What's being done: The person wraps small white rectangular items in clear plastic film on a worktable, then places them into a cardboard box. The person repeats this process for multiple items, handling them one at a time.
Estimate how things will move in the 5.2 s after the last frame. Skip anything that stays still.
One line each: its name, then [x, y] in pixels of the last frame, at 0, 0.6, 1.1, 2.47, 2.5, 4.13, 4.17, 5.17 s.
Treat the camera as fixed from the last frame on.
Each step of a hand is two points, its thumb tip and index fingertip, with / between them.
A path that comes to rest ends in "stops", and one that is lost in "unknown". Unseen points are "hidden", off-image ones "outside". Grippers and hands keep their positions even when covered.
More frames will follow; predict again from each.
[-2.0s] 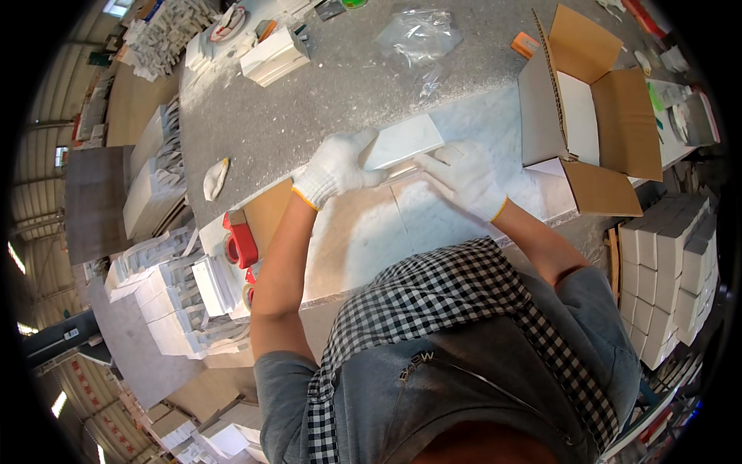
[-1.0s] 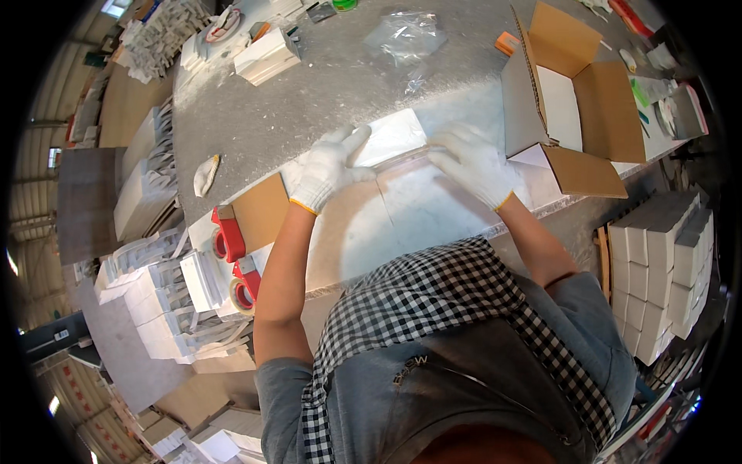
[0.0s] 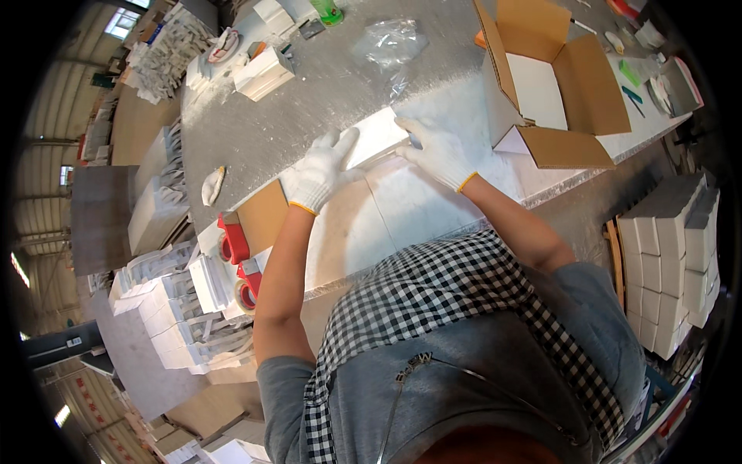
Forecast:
stack of white tiles wrapped in film: [373, 139] [372, 145] [377, 164] [393, 184] [393, 185] [561, 56] [561, 53] [534, 62]
left hand: [361, 175]/[351, 130] [337, 137]/[335, 144] [365, 169]/[344, 154] [393, 224]/[352, 174] [393, 224]/[352, 174] [525, 76]/[504, 1] [529, 68]/outside [504, 75]/[500, 24]
right hand: [402, 150]/[400, 122] [386, 112]/[392, 108] [398, 154]/[397, 122] [421, 197]/[424, 137] [426, 201]/[425, 138] [591, 111]/[581, 30] [595, 104]/[583, 28] [563, 92]/[554, 53]

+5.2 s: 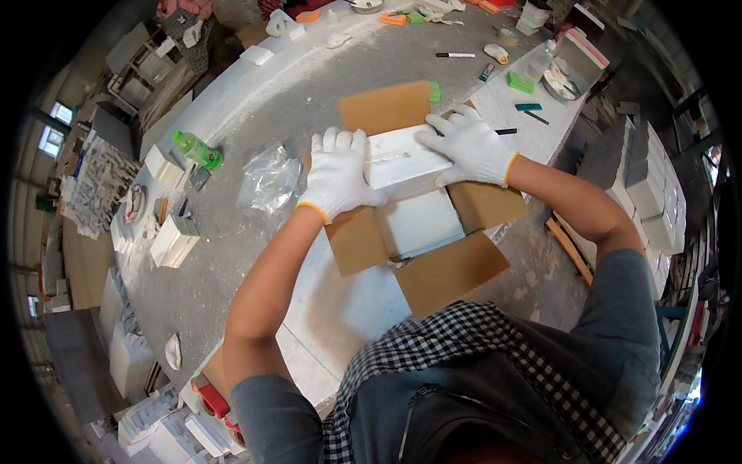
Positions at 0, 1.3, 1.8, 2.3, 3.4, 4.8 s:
clear plastic film sheet: hidden [291, 227] [266, 236] [287, 294] [292, 307] [277, 320]
left hand: [378, 193]/[358, 134] [301, 222]/[285, 225] [269, 222]/[272, 227] [297, 287]/[298, 278] [268, 298]/[277, 306] [267, 310]/[273, 307]
right hand: [446, 178]/[426, 136] [444, 250]/[413, 218] [344, 343]/[333, 316] [293, 272]/[296, 258] [308, 263]/[318, 248] [289, 289]/[286, 286]

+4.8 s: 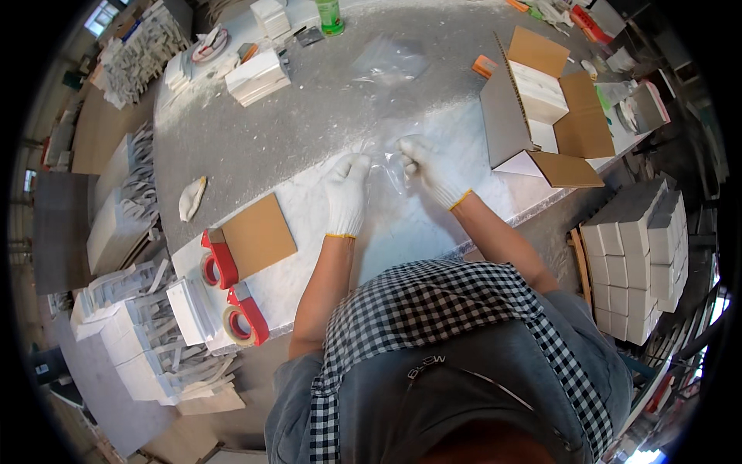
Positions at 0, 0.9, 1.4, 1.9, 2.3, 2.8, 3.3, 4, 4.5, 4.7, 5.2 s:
clear plastic film sheet: [391, 162] [396, 139] [389, 148] [392, 153] stops
left hand: [364, 160]/[371, 162] [392, 170]/[386, 156] [377, 172]/[380, 168] [385, 196]/[380, 197] stops
right hand: [403, 145]/[393, 146] [390, 161]/[386, 163] [392, 168]/[388, 171] [419, 186]/[421, 183] stops

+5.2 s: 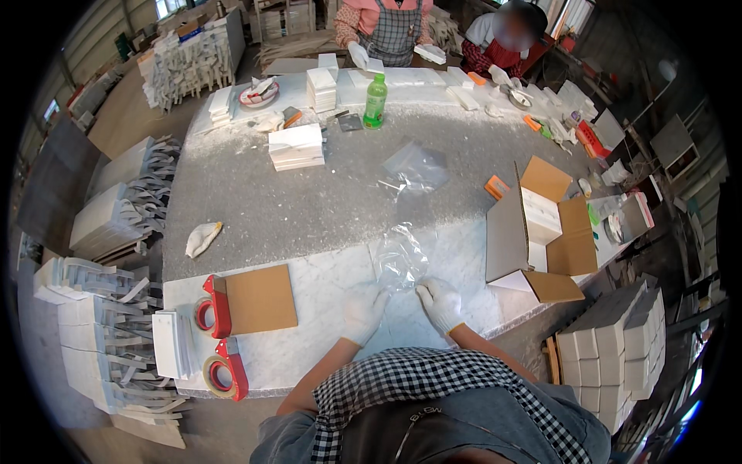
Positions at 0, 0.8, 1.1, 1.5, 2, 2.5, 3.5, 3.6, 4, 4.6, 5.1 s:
clear plastic film sheet: [401, 256] [402, 256] [402, 257] [403, 253] [370, 203] [414, 239] [411, 242] [409, 246] [414, 245] stops
left hand: [389, 294]/[383, 290] [387, 295]/[382, 290] [388, 294]/[383, 284] [382, 288]/[381, 285] [348, 184]/[351, 188] [399, 230]/[404, 235] [388, 234]/[393, 234] [390, 236]/[395, 235] [393, 241]/[398, 244] [393, 244]/[396, 244] [396, 247]/[400, 249]
right hand: [420, 288]/[422, 286] [420, 288]/[421, 286] [420, 288]/[422, 286] [420, 289]/[422, 286] [449, 308]/[448, 306] [433, 262]/[431, 258] [428, 253]/[420, 256] [424, 254]/[415, 252] [420, 249]/[413, 252] [429, 246]/[420, 246] [424, 245]/[416, 242]

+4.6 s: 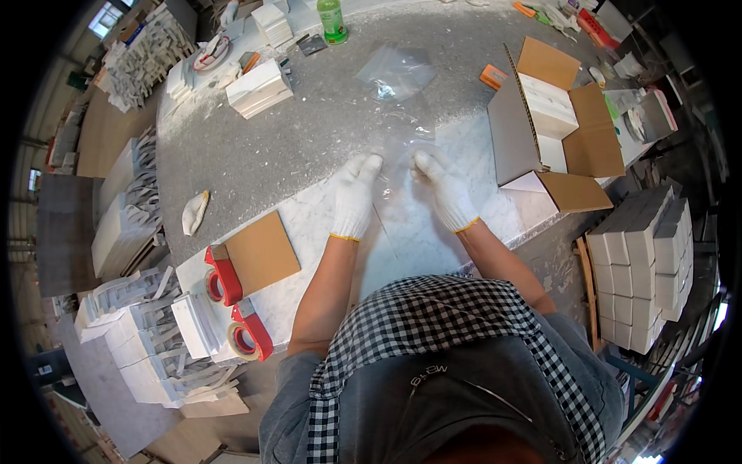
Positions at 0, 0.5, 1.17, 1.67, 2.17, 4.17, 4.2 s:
clear plastic film sheet: [399, 157] [400, 152] [378, 142] [395, 179] [409, 218] [408, 197] [408, 196]
left hand: [378, 160]/[383, 159] [382, 163]/[389, 164] [217, 131]/[223, 126] outside [451, 91]/[455, 84] [453, 271]/[438, 246] [454, 270]/[439, 245]
right hand: [419, 154]/[411, 156] [413, 155]/[404, 153] [498, 220]/[494, 219] [506, 306]/[506, 301] [489, 311]/[489, 307] [385, 170]/[385, 164] [385, 170]/[386, 165]

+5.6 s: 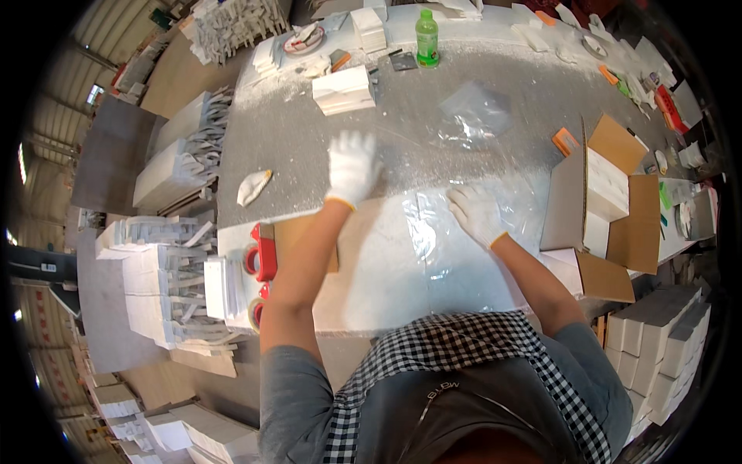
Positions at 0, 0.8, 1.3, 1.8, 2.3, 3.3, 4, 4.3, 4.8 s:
clear plastic film sheet: [458, 230] [458, 230] [458, 230] [458, 230] [474, 251] [464, 258] [462, 267] [462, 267] [448, 260]
white rectangular tile: [341, 82] [350, 84] [386, 125] [452, 226] [453, 235] [452, 240] [448, 241] stops
left hand: [379, 163]/[369, 139] [345, 103]/[339, 77] [391, 147]/[375, 117] [450, 250]/[438, 215] [453, 258]/[443, 220] [449, 254]/[430, 211] [423, 256]/[426, 247] [429, 271]/[426, 249] [425, 280]/[420, 272]
right hand: [452, 207]/[451, 195] [453, 214]/[451, 202] [457, 206]/[454, 195] [477, 183]/[472, 173] [454, 185]/[455, 182] [462, 198]/[461, 197] [475, 250]/[468, 239] [474, 255]/[468, 240] [475, 265]/[470, 251]

